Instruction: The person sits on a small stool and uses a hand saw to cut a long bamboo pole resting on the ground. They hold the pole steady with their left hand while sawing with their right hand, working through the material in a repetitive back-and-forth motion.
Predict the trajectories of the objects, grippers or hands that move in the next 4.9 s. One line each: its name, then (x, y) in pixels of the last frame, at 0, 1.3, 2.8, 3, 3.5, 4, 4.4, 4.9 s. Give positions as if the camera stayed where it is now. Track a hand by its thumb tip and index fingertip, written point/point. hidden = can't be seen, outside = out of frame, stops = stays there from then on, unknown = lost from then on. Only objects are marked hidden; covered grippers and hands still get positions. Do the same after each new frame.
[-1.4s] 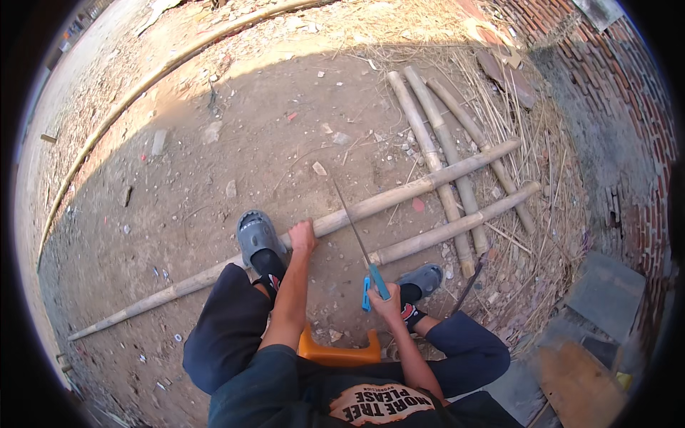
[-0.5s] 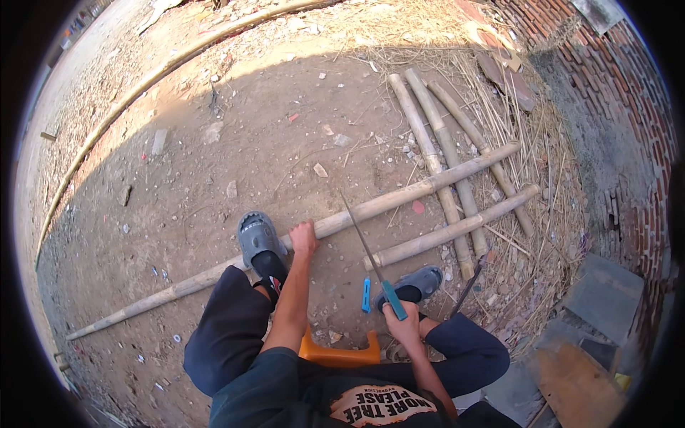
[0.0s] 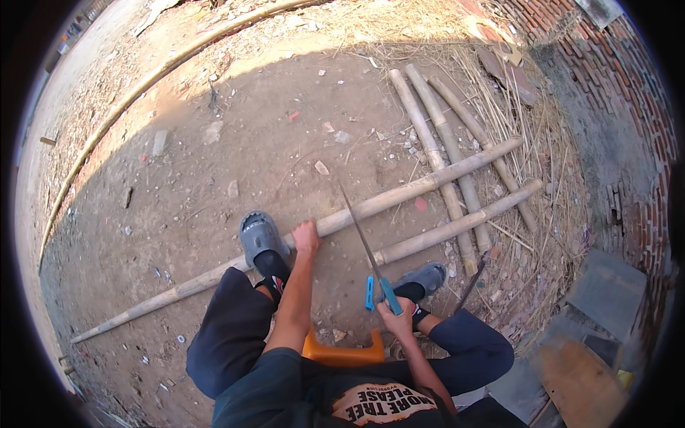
hand saw with teal handle: (369, 255) (370, 266) (364, 248) (361, 246) (368, 254) (369, 255) (360, 237) (358, 226)
right hand: (381, 303)/(388, 312) (381, 317)/(389, 323) (374, 296)/(382, 304) (374, 296)/(382, 304) (381, 307)/(390, 315) (380, 308)/(389, 315) (368, 280)/(376, 286) (368, 276)/(377, 283)

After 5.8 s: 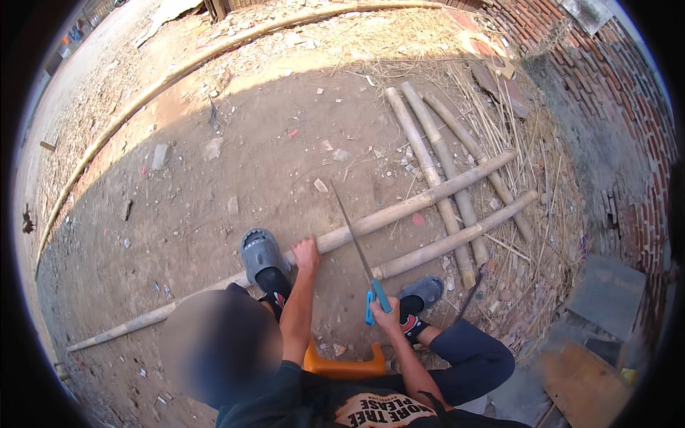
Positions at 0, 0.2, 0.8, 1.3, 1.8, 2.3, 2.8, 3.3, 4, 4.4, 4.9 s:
hand saw with teal handle: (363, 257) (355, 243) (359, 239) (371, 280) (377, 294) (375, 296) (378, 293) (372, 293) (383, 254) (390, 280) (375, 294)
right hand: (373, 306)/(379, 311) (365, 285)/(373, 292) (370, 273)/(376, 280) (389, 323)/(391, 328) (393, 341)/(397, 349) (390, 344)/(396, 350) (392, 342)/(400, 349) (386, 345)/(394, 353) (395, 307)/(395, 316) (404, 330)/(404, 334) (391, 341)/(397, 350)

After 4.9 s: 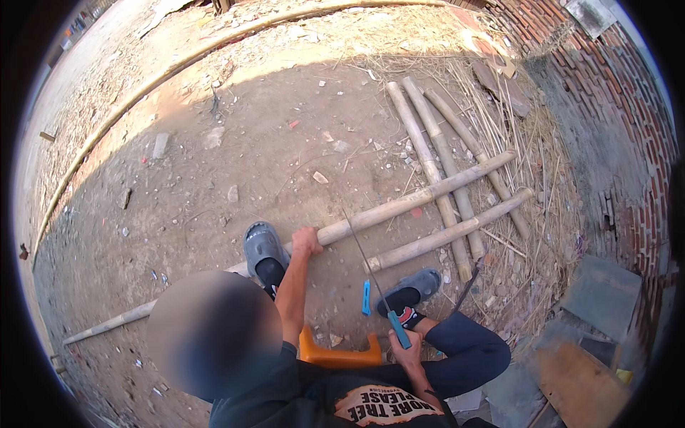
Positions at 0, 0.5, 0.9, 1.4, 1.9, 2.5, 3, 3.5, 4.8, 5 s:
hand saw with teal handle: (376, 284) (376, 281) (362, 249) (366, 251) (359, 239) (371, 265) (365, 257) (365, 254) (375, 251) (379, 265)
right hand: (391, 331)/(396, 340) (390, 331)/(396, 339) (373, 292)/(381, 301) (374, 299)/(380, 307) (372, 288)/(380, 298) (381, 313)/(389, 322) (377, 304)/(386, 314) (380, 303)/(388, 312) (388, 291)/(389, 303) (395, 308)/(397, 318)

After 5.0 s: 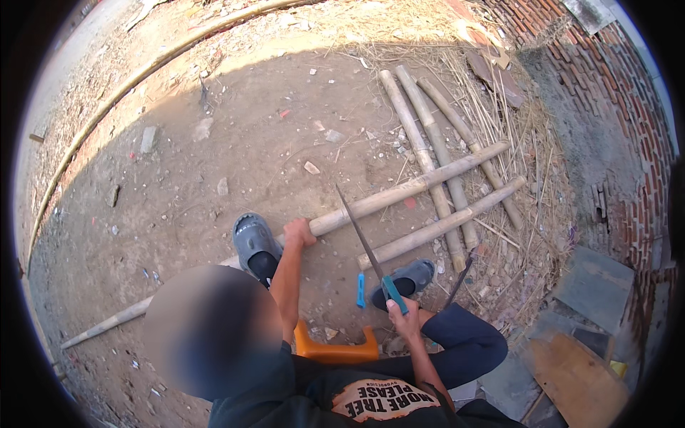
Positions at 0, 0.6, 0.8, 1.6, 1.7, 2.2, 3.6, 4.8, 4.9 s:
hand saw with teal handle: (371, 257) (369, 271) (361, 257) (357, 265) (354, 263) (373, 280) (356, 244) (368, 273) (355, 250)
right hand: (389, 301)/(392, 311) (397, 321)/(395, 334) (375, 295)/(376, 305) (371, 326)/(379, 333) (371, 321)/(378, 329) (389, 333)/(397, 341) (366, 287)/(375, 294) (379, 323)/(387, 330) (367, 298)/(375, 305)

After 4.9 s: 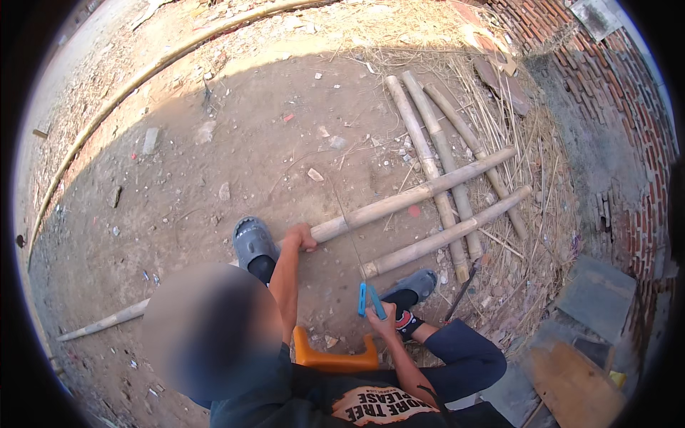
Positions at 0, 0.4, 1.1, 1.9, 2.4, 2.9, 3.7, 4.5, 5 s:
hand saw with teal handle: (359, 259) (359, 254) (352, 231) (360, 234) (383, 263) (372, 284) (356, 235) (371, 270) (358, 253)
left hand: (309, 249)/(308, 240) (308, 247)/(308, 240) (307, 249)/(307, 241) (311, 249)/(312, 237) (312, 246)/(309, 227) (311, 244)/(309, 229) (310, 243)/(308, 229) (309, 239)/(310, 230) (309, 234)/(310, 228)
right hand: (369, 308)/(377, 315) (369, 303)/(378, 311) (360, 280)/(368, 288) (370, 270)/(375, 278) (393, 310)/(397, 321) (385, 335)/(392, 344) (364, 278)/(369, 286) (385, 323)/(394, 331) (367, 298)/(374, 306)

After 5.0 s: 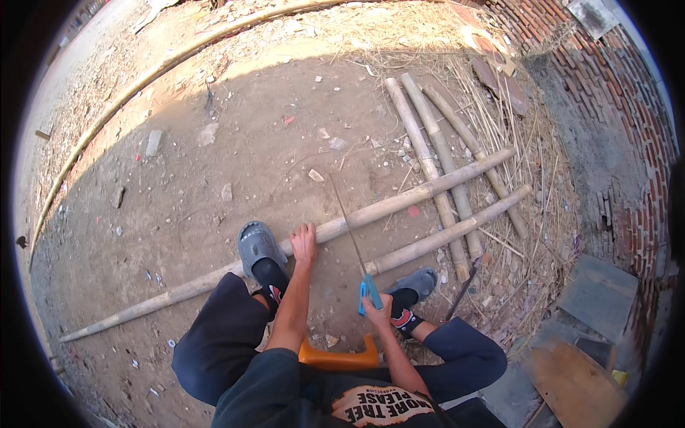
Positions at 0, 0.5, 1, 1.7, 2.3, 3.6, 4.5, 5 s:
hand saw with teal handle: (358, 253) (384, 223) (392, 285) (384, 280) (405, 278) (384, 279) (371, 284) (369, 278)
long tapered bamboo pole: (320, 233) (320, 233) (318, 230) (302, 232) (306, 230) (318, 244) stops
left hand: (309, 235)/(311, 228) (310, 238)/(311, 229) (313, 245)/(310, 224) (295, 244)/(290, 223) (307, 243)/(300, 216) (309, 260)/(311, 253) (318, 255)/(312, 243) (315, 254)/(311, 245)
right hand: (366, 297)/(373, 305) (392, 267)/(396, 279) (398, 337)/(401, 347) (388, 322)/(388, 330) (399, 325)/(396, 327) (388, 330)/(391, 340) stops

